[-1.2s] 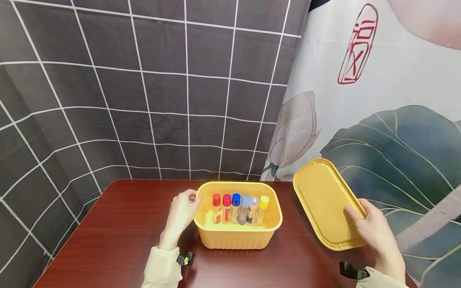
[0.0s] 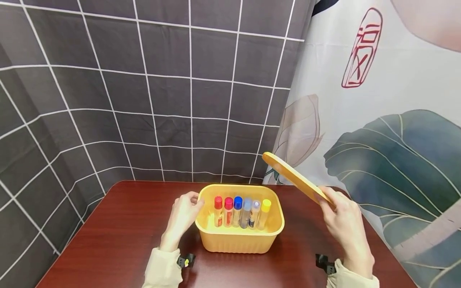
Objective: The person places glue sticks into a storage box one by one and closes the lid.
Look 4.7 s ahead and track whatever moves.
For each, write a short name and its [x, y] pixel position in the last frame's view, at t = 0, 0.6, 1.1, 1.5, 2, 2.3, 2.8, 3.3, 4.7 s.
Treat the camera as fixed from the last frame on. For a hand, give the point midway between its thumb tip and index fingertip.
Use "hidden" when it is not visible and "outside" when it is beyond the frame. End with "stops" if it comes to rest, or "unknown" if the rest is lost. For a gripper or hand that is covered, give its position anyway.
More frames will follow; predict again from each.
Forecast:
yellow plastic lid: [299, 181] [264, 180] [251, 186] [247, 188] [239, 193] [237, 194] [236, 195] [240, 197] [240, 203]
left hand: [205, 199] [205, 199] [205, 199] [197, 189] [197, 186] [197, 188] [200, 188] [204, 189] [205, 189]
right hand: [322, 196] [290, 197] [271, 200] [265, 203] [257, 207] [254, 209] [253, 212] [282, 187] [285, 194]

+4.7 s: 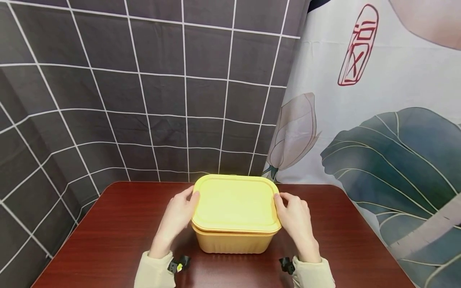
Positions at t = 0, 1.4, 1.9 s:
left hand: [200, 189] [201, 198] [201, 199]
right hand: [281, 194] [277, 199] [276, 203]

